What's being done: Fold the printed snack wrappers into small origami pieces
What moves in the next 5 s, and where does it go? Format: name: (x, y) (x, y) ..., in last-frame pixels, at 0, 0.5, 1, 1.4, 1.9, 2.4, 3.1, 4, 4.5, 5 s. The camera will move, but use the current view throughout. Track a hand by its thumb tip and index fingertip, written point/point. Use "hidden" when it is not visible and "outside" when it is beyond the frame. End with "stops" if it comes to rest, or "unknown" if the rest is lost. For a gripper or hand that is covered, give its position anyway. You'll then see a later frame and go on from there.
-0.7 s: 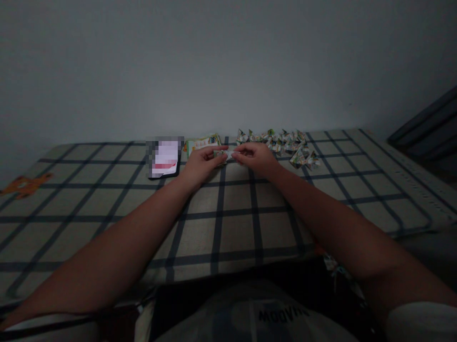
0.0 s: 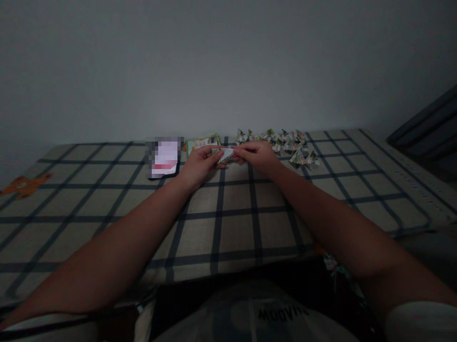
left hand: (227, 152)/(227, 150) (227, 153)/(229, 150) (229, 154)/(228, 151) (230, 157)/(229, 155) (231, 156)/(226, 158) (231, 156)/(227, 158) (230, 161)/(229, 163) (231, 158)/(229, 162) (226, 155)/(224, 160) (227, 154)/(225, 157)

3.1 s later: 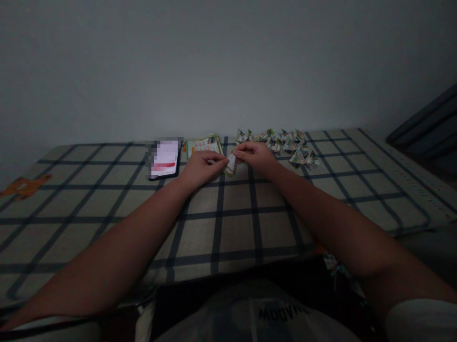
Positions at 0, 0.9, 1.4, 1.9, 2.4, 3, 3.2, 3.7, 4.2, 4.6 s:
green and white printed paper wrapper: (231, 163) (231, 159) (229, 156) (228, 154) (228, 161) stops
left hand: (231, 161)/(229, 163) (231, 159)/(229, 162) (226, 156)/(224, 160) (227, 154)/(225, 157) (229, 158)/(224, 165) (228, 157)/(216, 166) (229, 156)/(214, 168) (226, 152)/(226, 158) (226, 152)/(227, 154) (229, 154)/(226, 156)
right hand: (230, 154)/(233, 155) (232, 154)/(234, 157) (231, 156)/(231, 158) (231, 155)/(231, 157) (231, 160)/(235, 166) (230, 164)/(233, 168) (230, 165)/(233, 169) (229, 166)/(238, 171) (229, 161)/(233, 168) (229, 160)/(229, 161)

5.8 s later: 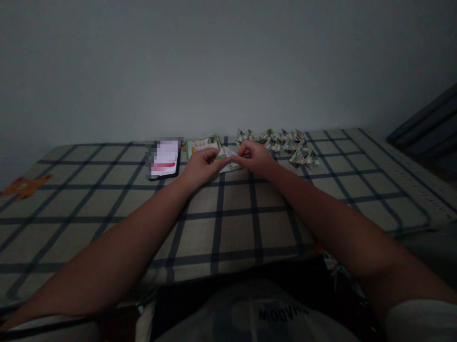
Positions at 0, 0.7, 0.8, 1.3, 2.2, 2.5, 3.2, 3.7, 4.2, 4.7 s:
left hand: (231, 160)/(221, 164) (234, 163)/(226, 163) (232, 160)/(224, 161) (229, 155)/(229, 155) (229, 156)/(226, 156) (230, 160)/(228, 155) (233, 161)/(232, 154) (233, 163)/(232, 154) (232, 162)/(231, 153) (235, 167)/(234, 160)
right hand: (229, 159)/(241, 157) (231, 157)/(235, 152) (231, 155)/(233, 150) (232, 155)/(232, 153) (231, 156)/(232, 151) (232, 156)/(231, 149) (231, 158)/(222, 147) (231, 156)/(225, 147) (232, 155)/(226, 149) (229, 159)/(235, 156)

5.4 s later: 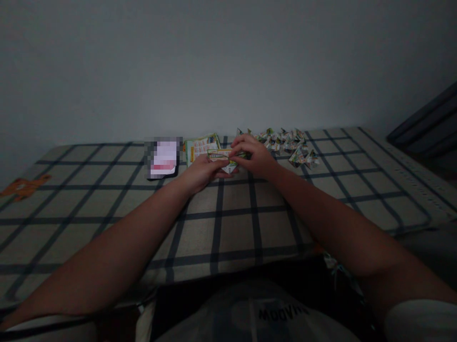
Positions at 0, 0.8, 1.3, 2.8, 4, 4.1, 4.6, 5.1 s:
green and white printed paper wrapper: (225, 159) (224, 154) (224, 152) (226, 155) (224, 147) stops
left hand: (231, 162)/(233, 154) (228, 153)/(229, 147) (227, 154)/(227, 147) (231, 157)/(230, 154) (212, 136)/(224, 142) (213, 136)/(225, 142) (225, 151)/(225, 150) (225, 158)/(224, 143)
right hand: (232, 158)/(230, 157) (232, 155)/(232, 152) (230, 149)/(234, 149) (229, 155)/(232, 156) (234, 141)/(241, 151) (234, 141)/(243, 153) (233, 147)/(238, 151) (236, 149)/(237, 146)

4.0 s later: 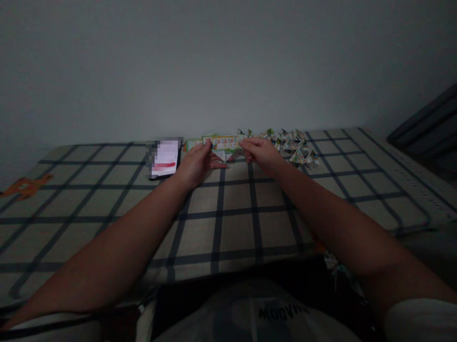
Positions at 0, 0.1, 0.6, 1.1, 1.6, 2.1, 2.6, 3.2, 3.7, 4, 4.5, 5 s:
green and white printed paper wrapper: (224, 147) (224, 147) (226, 148) (225, 148) (226, 144) (228, 148) (229, 164) (228, 161) (228, 159) (228, 161) (228, 164) (231, 168)
left hand: (213, 136)/(225, 142) (214, 137)/(225, 143) (226, 151)/(225, 151) (226, 158)/(224, 143) (221, 149)/(222, 152) (226, 153)/(222, 137) (235, 162)/(231, 168) (231, 161)/(226, 166) unknown
right hand: (235, 142)/(242, 152) (235, 141)/(243, 153) (233, 147)/(238, 151) (237, 149)/(237, 147) (233, 147)/(236, 146) (234, 143)/(241, 149) (231, 155)/(231, 142) (230, 150)/(235, 159) (229, 153)/(232, 154) (229, 156)/(231, 161) (230, 152)/(233, 160) (230, 150)/(238, 162)

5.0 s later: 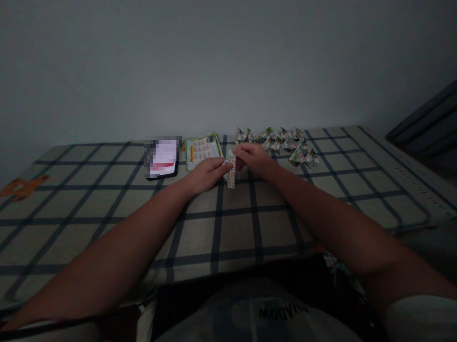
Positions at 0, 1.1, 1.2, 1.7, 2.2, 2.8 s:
green and white printed paper wrapper: (231, 167) (229, 161) (227, 159) (225, 158) stops
left hand: (234, 165)/(227, 176) (229, 158)/(221, 169) (227, 157)/(219, 167) (228, 156)/(219, 164) stops
right hand: (229, 150)/(238, 161) (229, 157)/(237, 168) (228, 157)/(237, 168) (227, 161)/(235, 169) (227, 162)/(235, 171) (227, 165)/(234, 172)

